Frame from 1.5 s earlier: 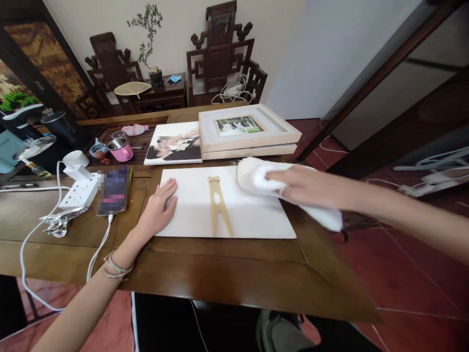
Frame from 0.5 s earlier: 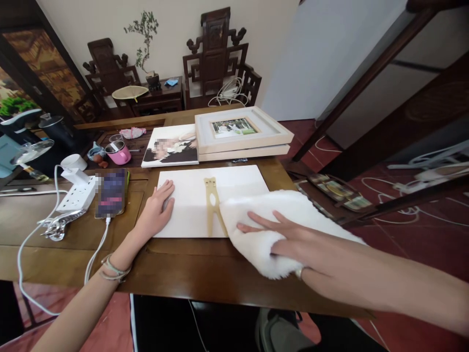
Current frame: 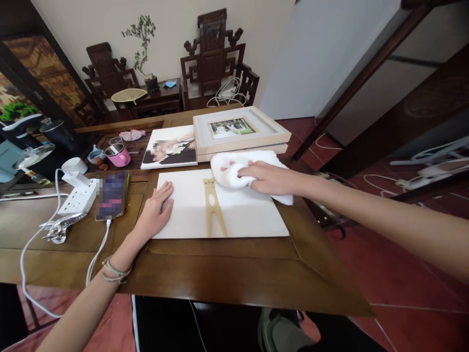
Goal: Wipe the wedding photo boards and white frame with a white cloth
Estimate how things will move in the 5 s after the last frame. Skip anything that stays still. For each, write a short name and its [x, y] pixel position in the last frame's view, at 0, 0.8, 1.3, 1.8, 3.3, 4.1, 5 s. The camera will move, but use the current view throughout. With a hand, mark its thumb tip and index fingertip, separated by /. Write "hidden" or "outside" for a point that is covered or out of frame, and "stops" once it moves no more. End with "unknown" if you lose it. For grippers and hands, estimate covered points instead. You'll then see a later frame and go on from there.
white fluffy cloth: [248, 172] [251, 184] [282, 238] [240, 182] [219, 183] [209, 191] [201, 184]
right hand: [254, 185]/[241, 188] [261, 205]/[235, 205] [293, 273]/[266, 274] [236, 194]/[222, 196] [219, 200]/[200, 200] [202, 213]/[188, 209] [190, 205]/[180, 199]

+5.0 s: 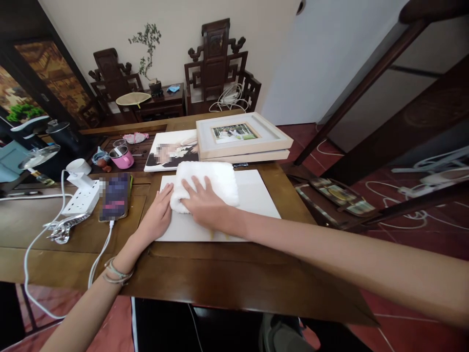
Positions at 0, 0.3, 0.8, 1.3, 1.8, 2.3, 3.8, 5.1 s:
white fluffy cloth: [204, 188] [216, 248] [204, 189] [213, 216] [176, 178] [260, 175] [270, 213] [258, 192]
right hand: [193, 208]/[182, 202] [198, 286]/[188, 271] [191, 208]/[180, 200] [216, 243]/[201, 248] [172, 178]/[164, 183] [252, 169]/[243, 171] [287, 236]/[271, 237] [262, 214]/[243, 214]

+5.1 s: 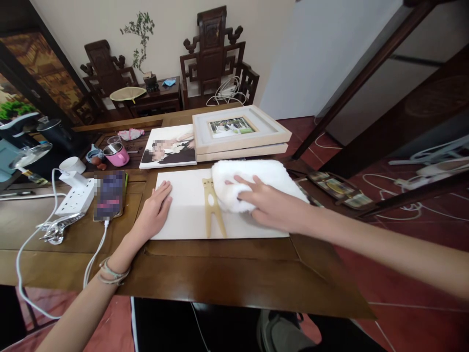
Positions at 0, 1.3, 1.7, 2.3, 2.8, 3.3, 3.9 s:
white fluffy cloth: [255, 188] [245, 227] [226, 186] [219, 190] [225, 227] [203, 180] [204, 198]
right hand: [259, 210]/[240, 210] [256, 260]/[219, 248] [222, 209]/[202, 201] [216, 210]/[197, 204] [220, 263]/[201, 252] [196, 197]/[183, 196] [195, 212]/[184, 212]

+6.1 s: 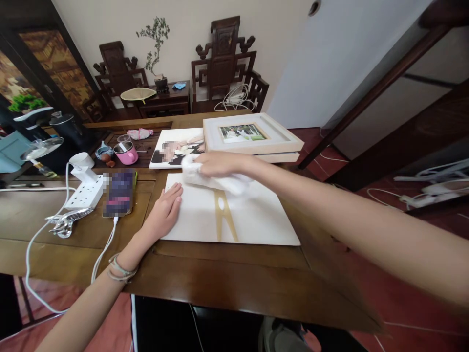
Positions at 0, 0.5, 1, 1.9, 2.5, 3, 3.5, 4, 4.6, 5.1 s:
white fluffy cloth: [213, 174] [277, 200] [266, 187] [266, 181] [278, 205] [281, 207] [275, 201] [294, 239] [249, 212] [238, 189]
right hand: [205, 172]/[199, 176] [284, 227]/[260, 226] [270, 205]/[248, 205] [267, 195]/[247, 198] [285, 227]/[265, 229] [286, 235]/[262, 235] [277, 215]/[260, 217] [314, 273]/[281, 275] [244, 242]/[218, 235] [232, 207]/[215, 205]

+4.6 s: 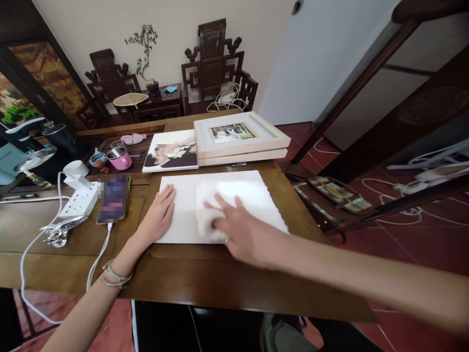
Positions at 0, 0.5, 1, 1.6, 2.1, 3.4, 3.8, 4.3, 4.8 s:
white fluffy cloth: [238, 210] [227, 188] [238, 246] [220, 201] [212, 191] [213, 231] [195, 210] [208, 196] [191, 184]
left hand: [175, 203]/[179, 189] [175, 203]/[180, 190] [175, 203]/[180, 190] [174, 204]/[179, 191] [174, 204]/[181, 192] [173, 203]/[179, 191] [157, 189]/[164, 181] [171, 198]/[179, 188] [173, 203]/[181, 193]
right hand: [234, 240]/[210, 235] [222, 207]/[206, 205] [244, 284]/[215, 279] [219, 225]/[202, 223] [204, 205]/[189, 203] [205, 258]/[191, 253] [182, 238]/[172, 233] [199, 203]/[195, 211] [182, 182]/[179, 187]

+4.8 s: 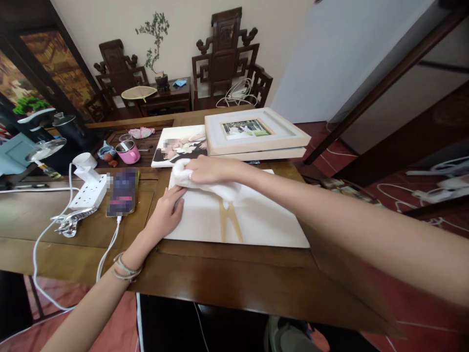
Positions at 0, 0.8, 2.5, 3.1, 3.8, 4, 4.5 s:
white fluffy cloth: [204, 180] [287, 208] [309, 256] [268, 201] [250, 182] [259, 217] [241, 185]
right hand: [195, 178]/[191, 183] [295, 235]/[272, 236] [319, 288]/[291, 289] [259, 221]/[238, 218] [241, 202]/[224, 197] [254, 253]/[230, 245] [235, 203]/[219, 202]

